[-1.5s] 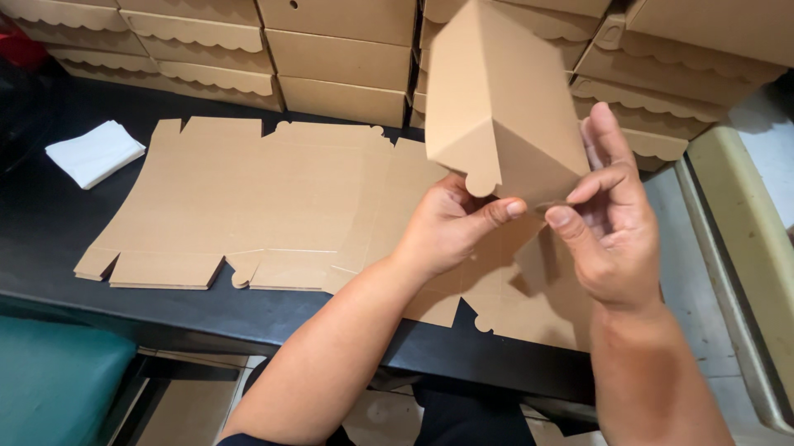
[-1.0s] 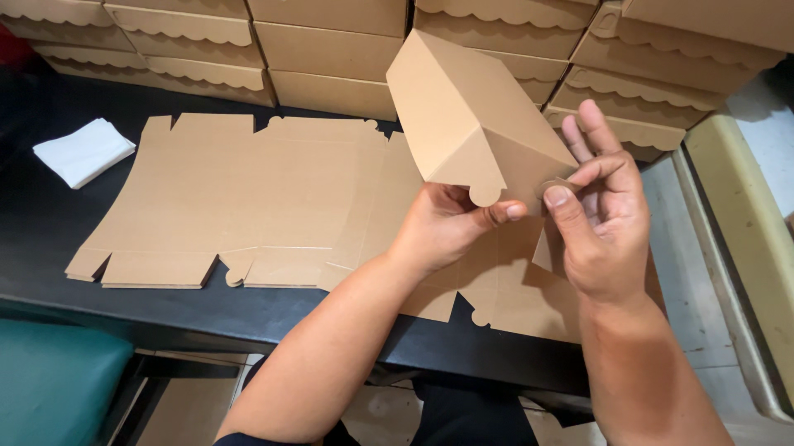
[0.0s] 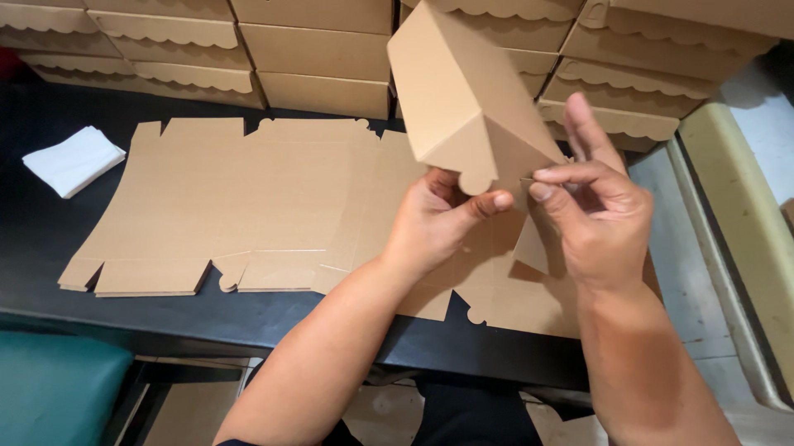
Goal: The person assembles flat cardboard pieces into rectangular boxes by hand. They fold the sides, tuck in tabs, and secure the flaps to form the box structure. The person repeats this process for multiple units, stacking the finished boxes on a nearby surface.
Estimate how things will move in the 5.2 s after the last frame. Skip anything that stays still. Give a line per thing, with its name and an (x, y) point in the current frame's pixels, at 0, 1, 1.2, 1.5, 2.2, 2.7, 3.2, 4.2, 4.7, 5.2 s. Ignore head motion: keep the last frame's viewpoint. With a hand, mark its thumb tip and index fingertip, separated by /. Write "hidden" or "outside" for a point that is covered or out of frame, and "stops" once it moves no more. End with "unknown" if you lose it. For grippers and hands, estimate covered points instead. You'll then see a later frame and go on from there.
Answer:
partly folded brown cardboard box: (478, 118) (459, 143) (473, 128) (479, 125) (482, 140) (480, 143) (486, 135) (487, 127) (488, 130) (507, 129)
left hand: (501, 198)/(496, 166) (509, 216)/(508, 187) (507, 220)/(518, 201) (496, 208)/(503, 187) (518, 219)/(523, 199) (523, 228)/(526, 205) (516, 223)/(518, 196) (496, 208)/(497, 178) (514, 222)/(529, 197) (518, 226)/(457, 142)
right hand: (534, 185)/(540, 179) (521, 228)/(535, 185) (511, 215)/(529, 177) (533, 198)/(547, 190) (545, 184)/(559, 188) (538, 190)/(550, 192) (533, 194)/(554, 191) (515, 196)/(539, 164) (514, 219)/(521, 191) (516, 213)/(528, 210)

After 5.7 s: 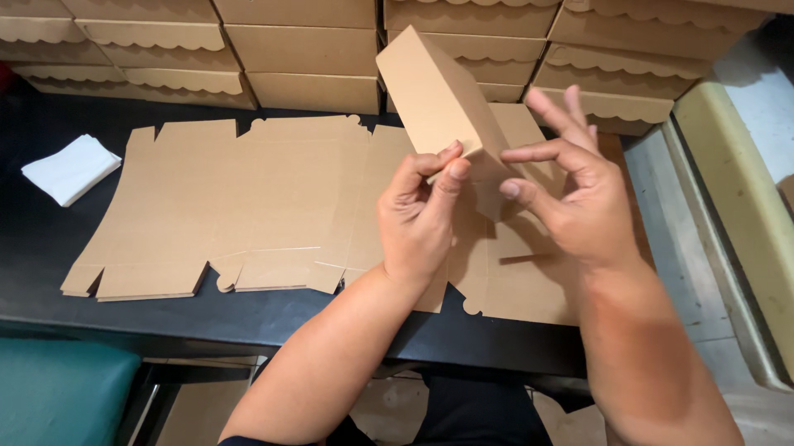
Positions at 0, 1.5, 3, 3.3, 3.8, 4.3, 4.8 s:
partly folded brown cardboard box: (449, 118) (450, 121) (506, 139) (513, 141) (445, 117) (430, 125) (417, 139)
left hand: (458, 171)/(458, 157) (438, 158)/(403, 102) (389, 134)/(419, 139) (391, 133)/(410, 132) (343, 123)/(374, 122) (333, 126)/(349, 128) (521, 280)/(489, 254)
right hand: (499, 192)/(509, 162) (478, 202)/(503, 118) (657, 104)/(569, 120) (634, 119)/(577, 115) (560, 142)/(539, 143) (515, 166)/(515, 171) (499, 173)/(497, 160)

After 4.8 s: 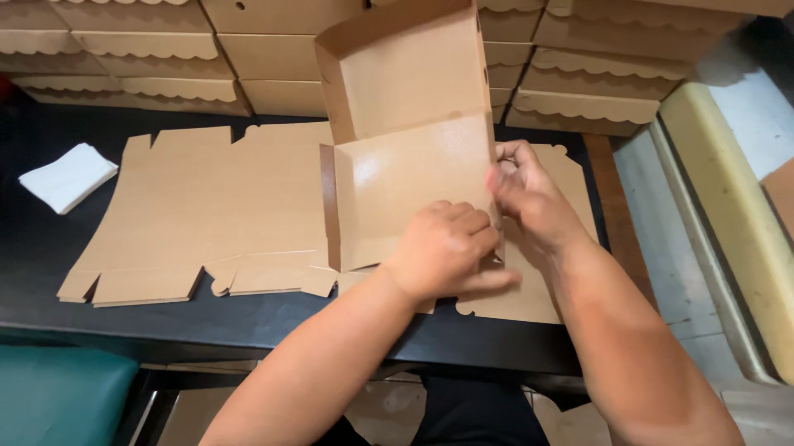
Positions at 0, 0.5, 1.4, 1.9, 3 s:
partly folded brown cardboard box: (409, 139) (401, 150) (389, 133) (389, 138) (391, 145)
left hand: (514, 276)/(481, 250) (473, 202)/(465, 210) (458, 192)/(446, 203) (464, 198)/(457, 212) (473, 197)/(467, 214)
right hand: (490, 171)/(490, 158) (494, 178)/(498, 173) (509, 168)/(512, 181) (487, 195)/(493, 203) (486, 197)/(498, 211)

